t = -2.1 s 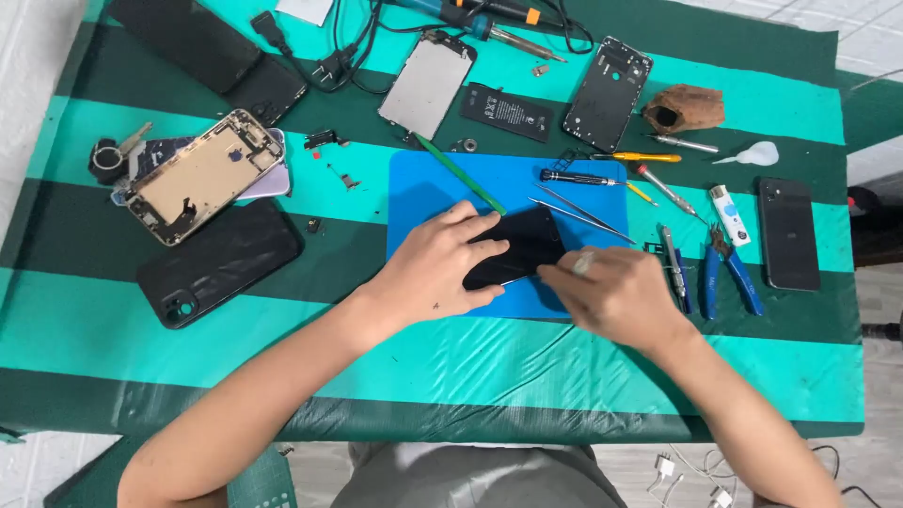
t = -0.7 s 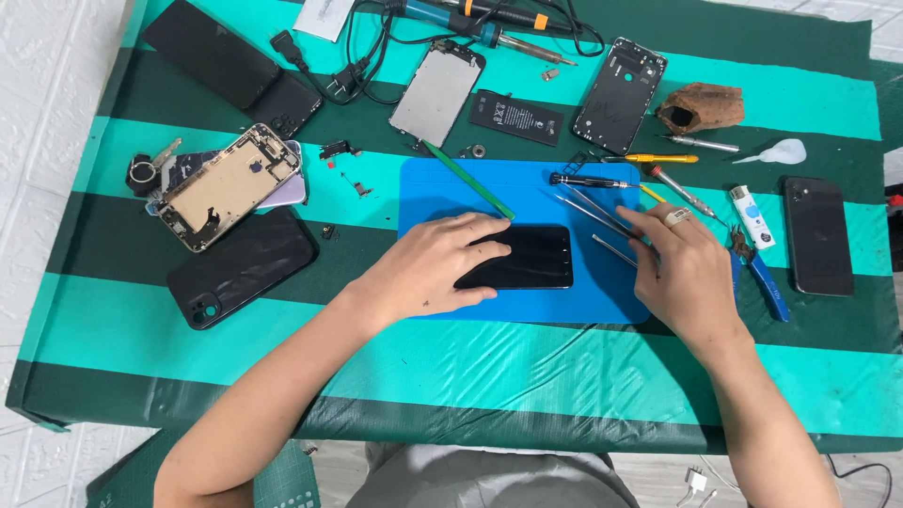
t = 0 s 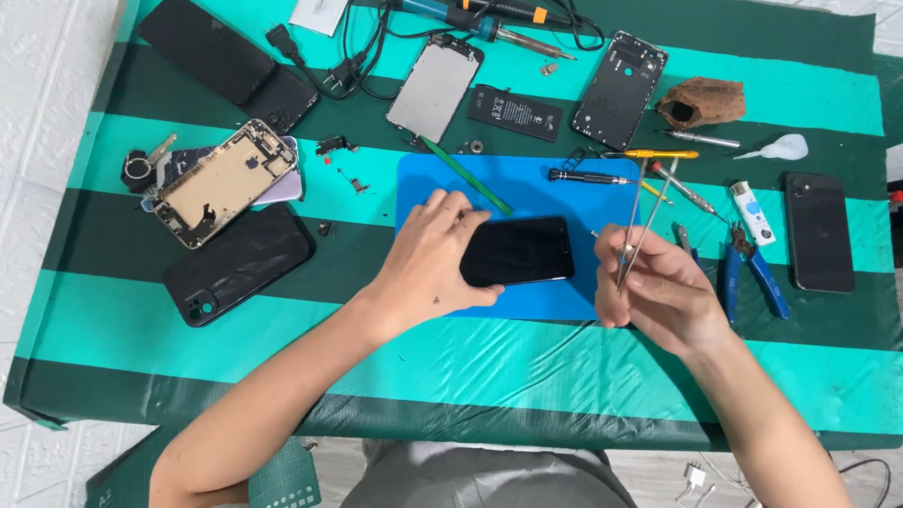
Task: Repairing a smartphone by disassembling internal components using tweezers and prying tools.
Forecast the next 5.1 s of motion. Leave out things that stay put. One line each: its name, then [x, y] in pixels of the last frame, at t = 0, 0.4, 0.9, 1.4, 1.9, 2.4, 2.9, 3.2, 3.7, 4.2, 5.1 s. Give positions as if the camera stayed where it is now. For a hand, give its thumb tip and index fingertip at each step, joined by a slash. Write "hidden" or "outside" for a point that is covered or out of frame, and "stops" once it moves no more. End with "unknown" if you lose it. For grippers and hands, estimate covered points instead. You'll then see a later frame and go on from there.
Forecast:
black smartphone: [499, 253] [525, 266] [530, 265] [541, 280] [542, 276] [545, 273] [538, 262] [533, 257] stops
metal tweezers: [641, 223] [642, 234] [579, 284] [598, 298] [579, 300] [582, 306] [580, 308] [571, 304] [569, 314] [585, 292] [574, 281]
left hand: [502, 287]/[487, 213] [501, 293]/[518, 245] [515, 272]/[522, 256] [516, 278]/[518, 271] [532, 273]/[548, 265] [530, 271]/[544, 264] [510, 272]/[534, 262] [503, 274]/[527, 257] [499, 273]/[525, 259] [509, 264]/[525, 245] [515, 261]/[535, 240]
right hand: [626, 279]/[605, 243] [644, 236]/[634, 216] [577, 302]/[581, 297] [585, 301]/[582, 285] [574, 307]/[579, 312] [581, 313]/[579, 319] [574, 318]/[574, 319] [556, 314]/[559, 314] [556, 307]/[555, 313] [577, 306]/[581, 306] [583, 277]/[567, 278]

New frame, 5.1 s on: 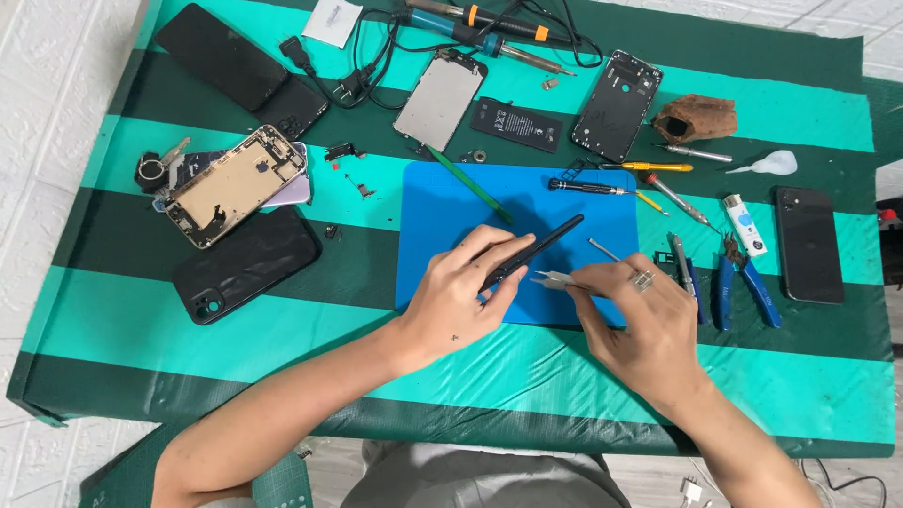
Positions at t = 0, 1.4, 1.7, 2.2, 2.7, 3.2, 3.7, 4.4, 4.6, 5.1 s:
black smartphone: [528, 254] [511, 281] [517, 289] [521, 299] [519, 302] [519, 303] [515, 280] [481, 276] [479, 275] [473, 269]
metal tweezers: [573, 282] [619, 245] [629, 242] [624, 243] [619, 245] [620, 245] [612, 248] stops
left hand: [516, 264]/[535, 243] [517, 285]/[556, 238] [505, 329]/[544, 266] [515, 339]/[548, 293] [520, 348]/[546, 302] [519, 348]/[546, 299] [545, 311]/[535, 246] [523, 288]/[525, 230] [528, 287]/[525, 234] [520, 275]/[520, 268]
right hand: [581, 280]/[566, 280] [486, 325]/[550, 260] [494, 337]/[546, 265] [502, 352]/[551, 305] [505, 367]/[547, 321] [504, 367]/[552, 324] [533, 310]/[542, 272] [556, 281]/[536, 262] [552, 280]/[538, 260] [542, 277]/[536, 255]

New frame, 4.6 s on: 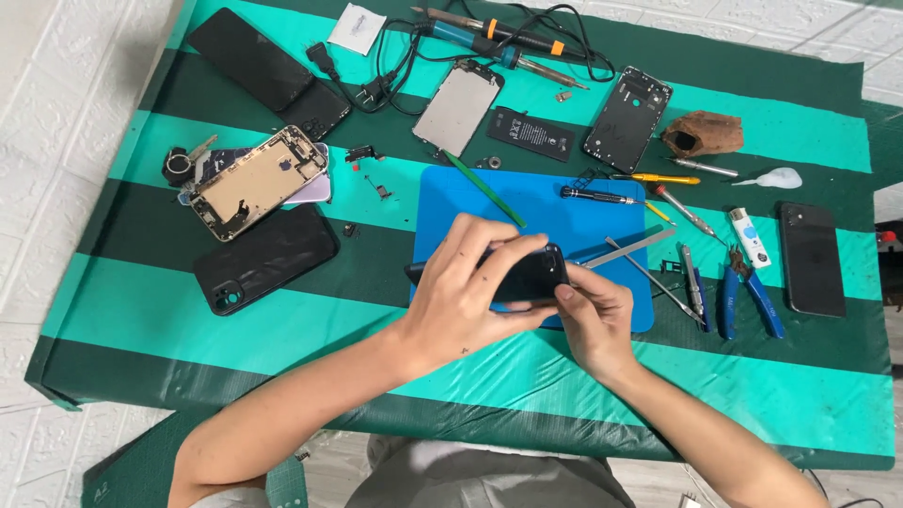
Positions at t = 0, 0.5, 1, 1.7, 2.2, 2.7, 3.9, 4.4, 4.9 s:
black smartphone: [494, 275] [490, 269] [494, 271] [490, 258] [488, 259] [514, 275] [549, 260] [561, 261] [564, 256]
metal tweezers: [615, 254] [618, 253] [619, 254] [625, 254] [624, 252] [643, 245] [644, 243] [654, 240] [646, 243]
left hand: [544, 287]/[544, 235] [538, 274]/[538, 268] [543, 282]/[548, 271] [544, 259]/[546, 247] [547, 262]/[547, 244] [496, 314]/[512, 262] [530, 314]/[551, 244] [528, 312]/[552, 232] [530, 278]/[550, 271]
right hand: [563, 284]/[550, 264] [554, 280]/[550, 259] [556, 283]/[553, 271] [557, 272]/[557, 254] [552, 269]/[552, 251] [562, 273]/[548, 265] [543, 311]/[602, 198] [562, 314]/[633, 206] [616, 253]/[590, 195]

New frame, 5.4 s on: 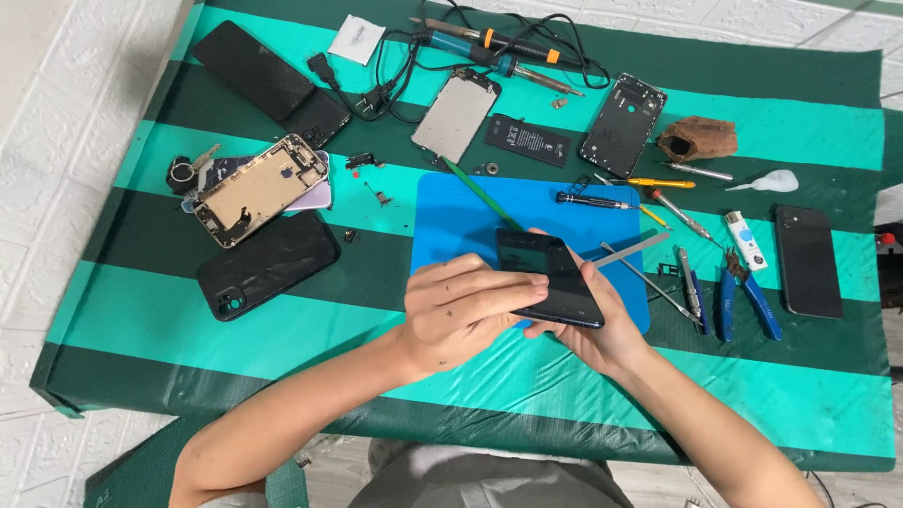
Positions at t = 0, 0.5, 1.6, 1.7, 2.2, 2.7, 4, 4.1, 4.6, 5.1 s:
black smartphone: [550, 278] [547, 275] [599, 260] [603, 260] [614, 259] [612, 257] [602, 267] [600, 270] [593, 281] [592, 281]
metal tweezers: [621, 254] [619, 256] [654, 242] [657, 240] hidden hidden hidden hidden [651, 249] [653, 249]
left hand: [537, 299]/[545, 291] [533, 295]/[545, 285] [565, 342]/[557, 320] [567, 339]/[559, 321] [561, 334]/[561, 331] [536, 311]/[549, 312] [518, 271]/[561, 282] [519, 270]/[565, 288] [517, 271]/[559, 299] [526, 275]/[564, 303]
right hand: [584, 260]/[534, 238] [577, 263]/[533, 255] [592, 262]/[598, 182] [593, 259]/[603, 180] [602, 258]/[624, 178] [611, 259]/[648, 190] [602, 273]/[646, 248] [602, 276]/[644, 251] [598, 286]/[633, 289] [604, 286]/[622, 298]

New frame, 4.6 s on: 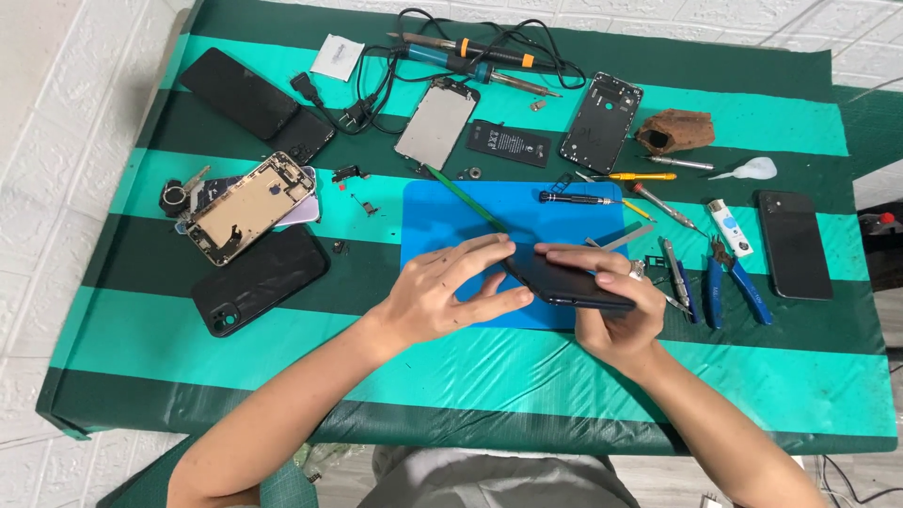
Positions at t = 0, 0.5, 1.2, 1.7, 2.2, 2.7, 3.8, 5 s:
black smartphone: [567, 277] [565, 276] [550, 267] [540, 265] [536, 263] [480, 262] [469, 273] [464, 268]
metal tweezers: [621, 241] [621, 241] [616, 244] [609, 247] [607, 248] [599, 252] [594, 242] [594, 242]
thin metal pry tool: [676, 303] [676, 303] [676, 303] [676, 303] [676, 303] [676, 303] [630, 262] [572, 237]
left hand: [496, 271]/[534, 296] [505, 275]/[538, 299] [498, 275]/[532, 280] [521, 296]/[527, 253] [522, 296]/[519, 233] [471, 311]/[509, 221] [496, 315]/[508, 248] [494, 327]/[516, 257]
right hand: [572, 281]/[603, 281] [578, 281]/[592, 291] [570, 280]/[571, 291] [545, 289]/[579, 267] [533, 303]/[569, 257] [604, 243]/[599, 234] [635, 302]/[644, 296] [552, 293]/[529, 285]

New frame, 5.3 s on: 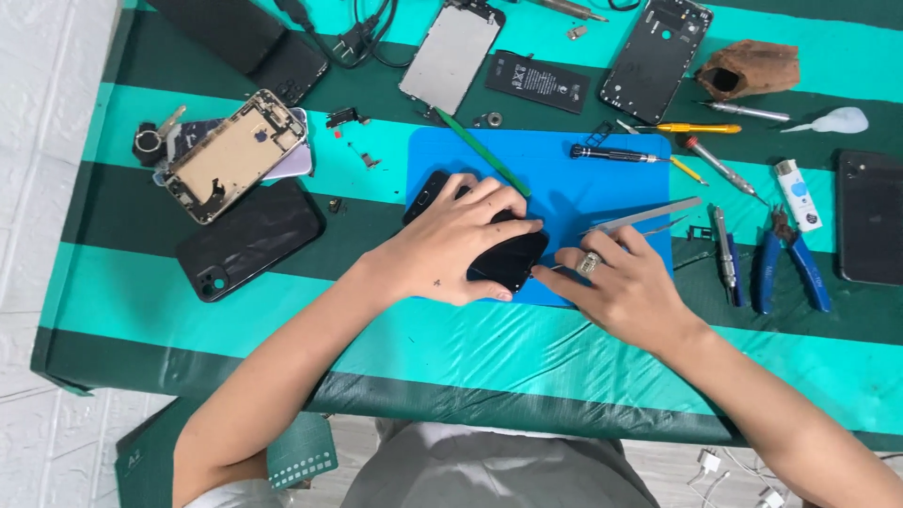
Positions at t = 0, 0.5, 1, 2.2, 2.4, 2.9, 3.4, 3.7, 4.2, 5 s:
black smartphone: [480, 233] [477, 233] [476, 234] [472, 243] stops
thin metal pry tool: [638, 237] [615, 238] [608, 244] [620, 282] [623, 289] [613, 281] [615, 249] [606, 229] [615, 244] [625, 241]
left hand: [508, 298]/[529, 233] [509, 297]/[530, 234] [510, 300]/[528, 234] [520, 297]/[524, 228] stops
right hand: [561, 264]/[541, 273] [551, 267]/[548, 277] [540, 272]/[550, 281] [574, 273]/[557, 288] [563, 275]/[559, 287] [555, 266]/[551, 273] [559, 258]/[558, 278] [544, 257]/[557, 266] [581, 254]/[580, 241] [559, 260]/[561, 272]

